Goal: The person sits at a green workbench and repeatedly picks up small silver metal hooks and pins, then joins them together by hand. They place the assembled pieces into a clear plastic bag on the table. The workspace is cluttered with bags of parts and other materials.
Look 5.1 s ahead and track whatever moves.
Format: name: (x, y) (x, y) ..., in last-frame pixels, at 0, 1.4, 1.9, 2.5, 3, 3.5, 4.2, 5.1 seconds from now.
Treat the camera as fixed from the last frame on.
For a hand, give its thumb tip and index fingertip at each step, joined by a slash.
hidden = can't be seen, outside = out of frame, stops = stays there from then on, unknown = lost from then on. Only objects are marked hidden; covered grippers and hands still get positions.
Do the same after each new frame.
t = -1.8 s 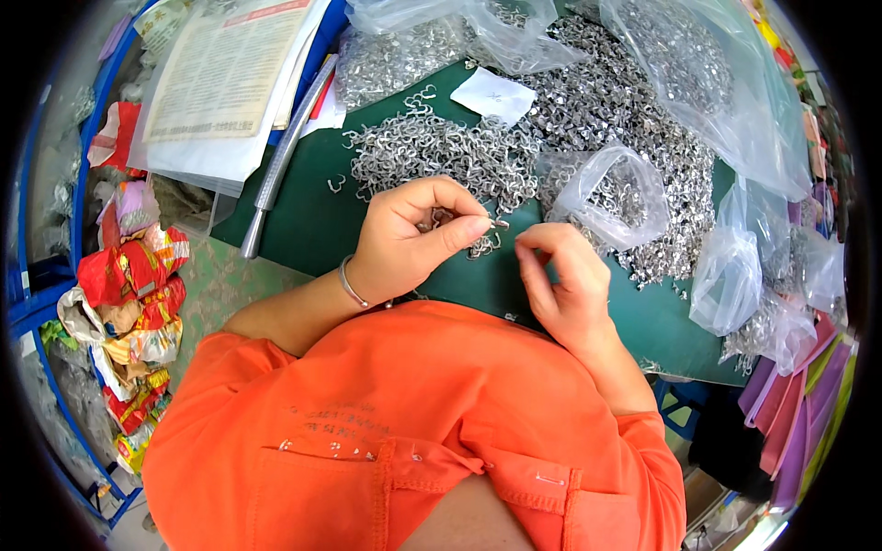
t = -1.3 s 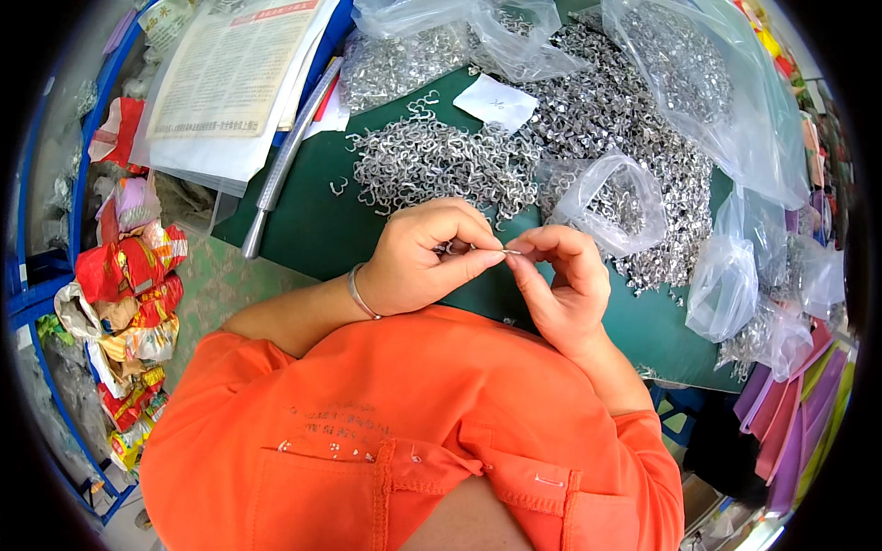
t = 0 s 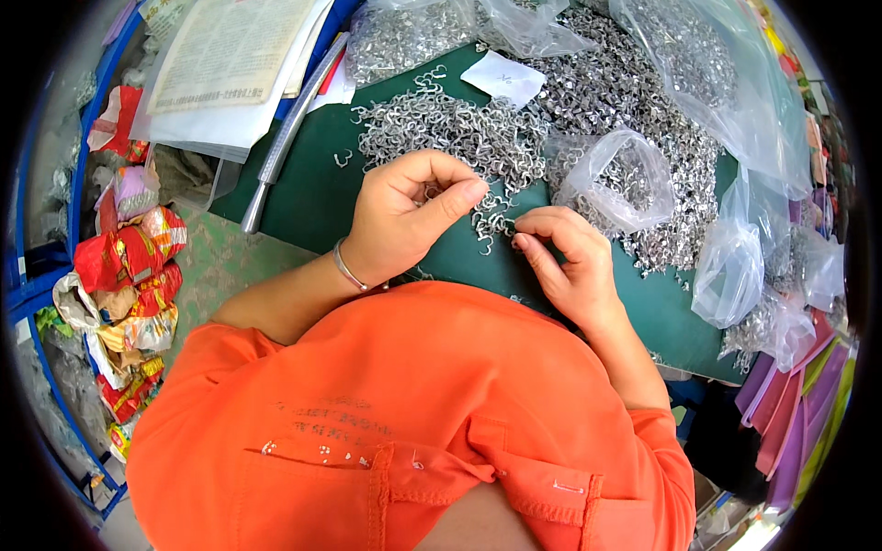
handful of small silver hooks: (429, 191) (452, 210) (456, 214) (452, 205) (448, 197) (435, 212) (446, 218) (464, 214)
left hand: (477, 191)/(476, 189) (489, 222)/(490, 212) (493, 226)/(493, 216) (498, 232)/(503, 222) (478, 202)/(482, 194) (451, 189)/(469, 181) (462, 188)/(469, 204) (497, 228)/(498, 219)
right hand: (522, 241)/(522, 226) (511, 225)/(525, 209) (516, 226)/(520, 212) (524, 233)/(530, 226) (545, 212)/(548, 205) (517, 224)/(517, 211) (522, 227)/(540, 207) (539, 226)/(555, 208)

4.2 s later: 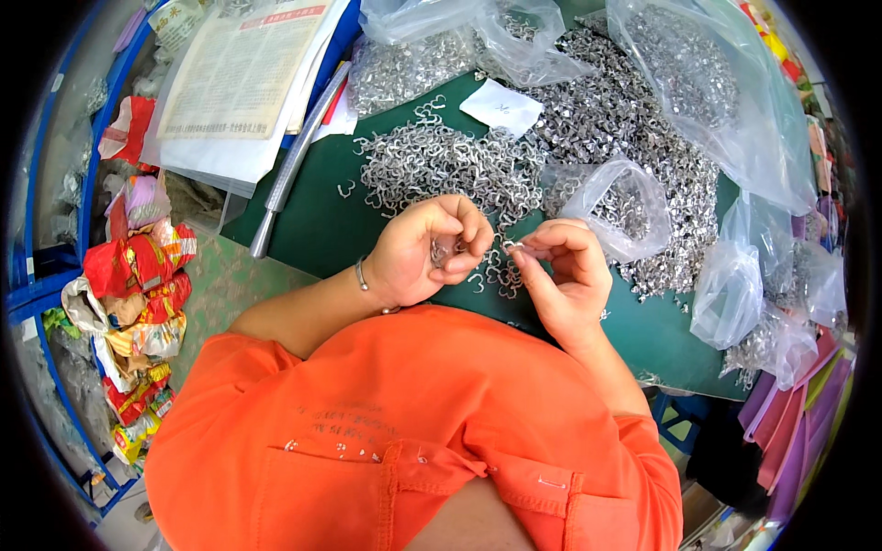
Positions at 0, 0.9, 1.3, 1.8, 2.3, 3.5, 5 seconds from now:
handful of small silver hooks: (444, 249) (462, 244) (459, 250) (460, 253) hidden (464, 252) hidden
small silver hook: (511, 247) (513, 249) (514, 257) (512, 263) (484, 252) hidden hidden
left hand: (460, 220)/(467, 235) (494, 258)/(494, 249) (498, 260)/(498, 252) (498, 265)/(499, 257) (468, 247)/(475, 235) (498, 266)/(499, 260) (484, 223)/(493, 251)
right hand: (519, 256)/(536, 237) (535, 256)/(550, 239) (526, 265)/(542, 248) (526, 270)/(541, 259) (541, 262)/(549, 253) (518, 268)/(529, 256) (546, 265)/(538, 247)

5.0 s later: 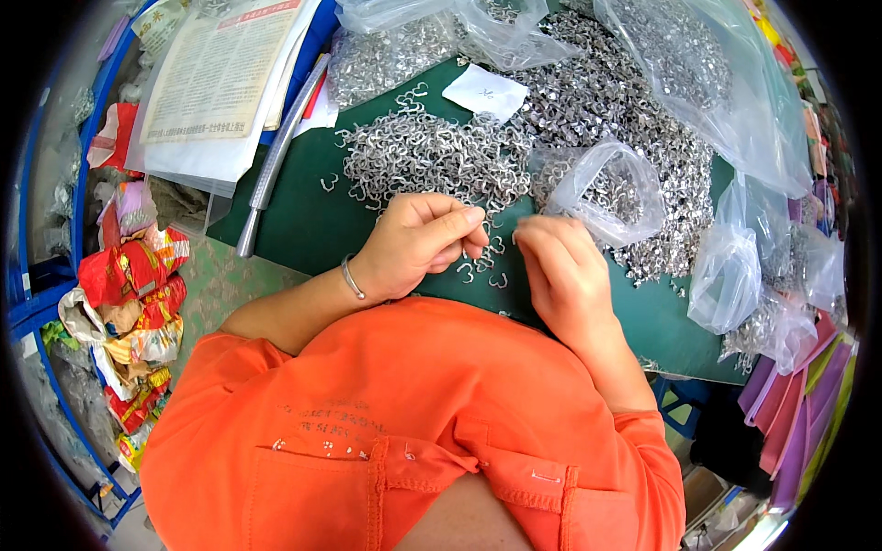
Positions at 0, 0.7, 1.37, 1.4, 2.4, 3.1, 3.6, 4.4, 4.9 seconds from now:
left hand: (470, 212)/(480, 241) (492, 254)/(496, 241) (492, 247)/(494, 238) (492, 247)/(495, 238) (486, 256)/(487, 245) (488, 255)/(485, 247) (460, 227)/(465, 219) (493, 253)/(498, 251) (491, 259)/(498, 248)
right hand: (536, 253)/(527, 235) (511, 253)/(513, 234) (508, 251)/(522, 233) (509, 252)/(520, 235) (506, 255)/(509, 233) (506, 253)/(516, 234) (505, 280)/(509, 265) (508, 255)/(538, 227) (510, 256)/(534, 245)

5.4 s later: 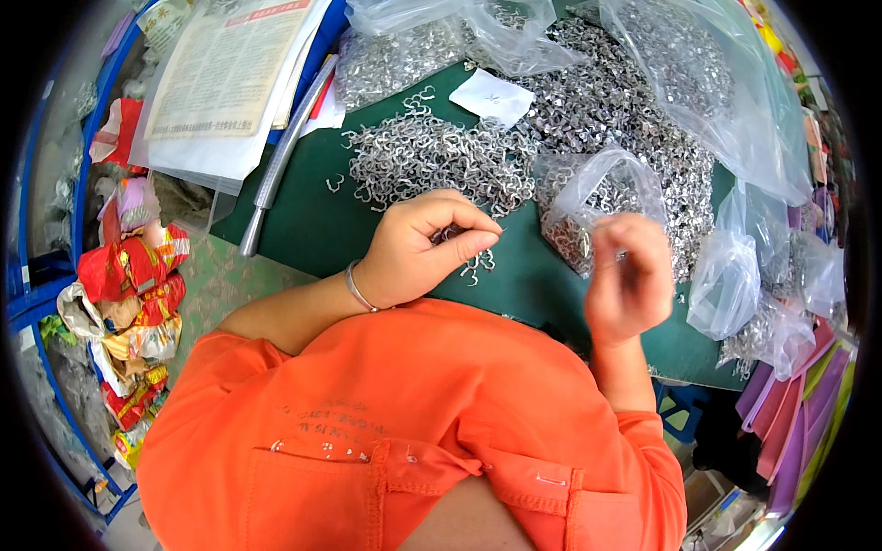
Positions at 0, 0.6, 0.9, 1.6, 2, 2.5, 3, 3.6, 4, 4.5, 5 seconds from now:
handful of small silver hooks: (446, 234) (443, 227) (446, 234) (453, 237) (452, 240) (429, 220) (439, 224) (453, 234) (450, 237) (442, 228) (434, 219)
small silver hook: hidden hidden hidden (505, 245) (506, 241) (624, 211) hidden hidden hidden hidden hidden
small silver hook: hidden hidden hidden hidden hidden hidden (492, 236) (508, 244) (508, 245) hidden hidden
left hand: (485, 245)/(491, 235) (479, 234)/(484, 227) (483, 243)/(486, 230) (484, 246)/(484, 241) (487, 248)/(489, 240) (472, 224)/(467, 219) (477, 229)/(478, 222) (486, 245)/(488, 237) (491, 245)/(489, 240) (460, 204)/(466, 214) (471, 212)/(475, 219)
right hand: (589, 230)/(602, 231) (527, 255)/(528, 244) (500, 255)/(500, 240) (507, 252)/(526, 224) (509, 253)/(530, 230) (614, 224)/(622, 212) (503, 252)/(508, 238) (510, 251)/(532, 229) (510, 255)/(535, 228) (609, 218)/(610, 206) (507, 252)/(508, 234)

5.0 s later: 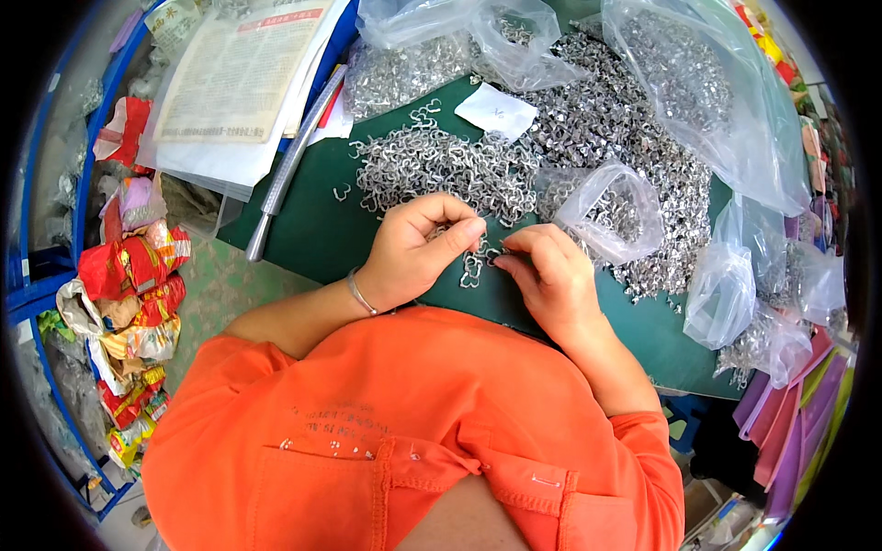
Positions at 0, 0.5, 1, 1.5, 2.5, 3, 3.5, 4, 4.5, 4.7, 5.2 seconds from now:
handful of small silver hooks: (438, 230) (445, 234) (450, 237) (453, 244) (444, 235) (440, 231) (455, 243) (457, 248) (447, 240) (420, 240) (449, 269)
small silver hook: hidden hidden hidden hidden hidden hidden (506, 248) (510, 256) (500, 253) (440, 225) hidden
left hand: (474, 224)/(478, 230) (483, 235)/(484, 239) (485, 239)/(486, 239) (489, 253)/(493, 245) (470, 220)/(483, 222) (479, 230)/(486, 226) (487, 254)/(489, 247) (491, 258)/(493, 250) (477, 250)/(479, 247) (426, 207)/(440, 211) (481, 288)/(483, 270)
right hand: (508, 263)/(509, 245) (516, 264)/(515, 250) (519, 260)/(517, 251) (519, 263)/(522, 255) (617, 227)/(625, 217) (512, 259)/(504, 243) (508, 260)/(523, 243) (518, 260)/(533, 254) (517, 258)/(528, 251) (502, 260)/(502, 251) (504, 279)/(519, 261)

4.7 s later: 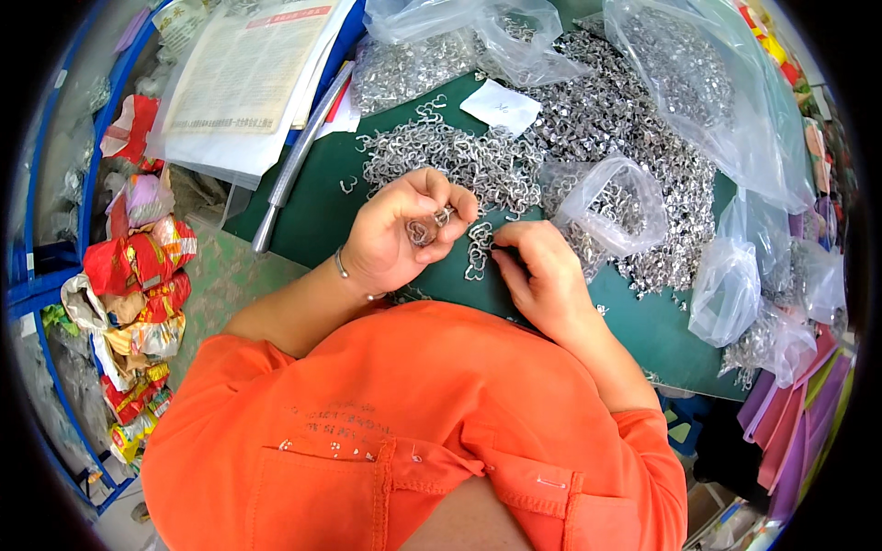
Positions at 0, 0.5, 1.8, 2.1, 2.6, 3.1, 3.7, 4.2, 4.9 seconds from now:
handful of small silver hooks: (425, 230) (453, 260) (403, 205) (417, 229) (451, 249) (462, 251) (461, 246) (457, 235) (446, 235)
small silver hook: hidden hidden hidden (507, 240) (502, 247) (509, 258) (513, 253) hidden hidden
left hand: (430, 197)/(445, 201) (485, 279)/(487, 262) (446, 210)/(448, 210) (458, 236)/(462, 236) (486, 264)/(488, 253) (498, 264)/(494, 253) (500, 260)/(494, 250) (498, 246)/(490, 239) (486, 239)/(479, 233)
right hand: (506, 253)/(506, 243) (508, 270)/(522, 252) (499, 278)/(478, 268) (526, 248)/(530, 237) (511, 253)/(507, 239) (517, 263)/(519, 251) (518, 264)/(520, 252) (577, 251)/(581, 240) (513, 252)/(509, 241)

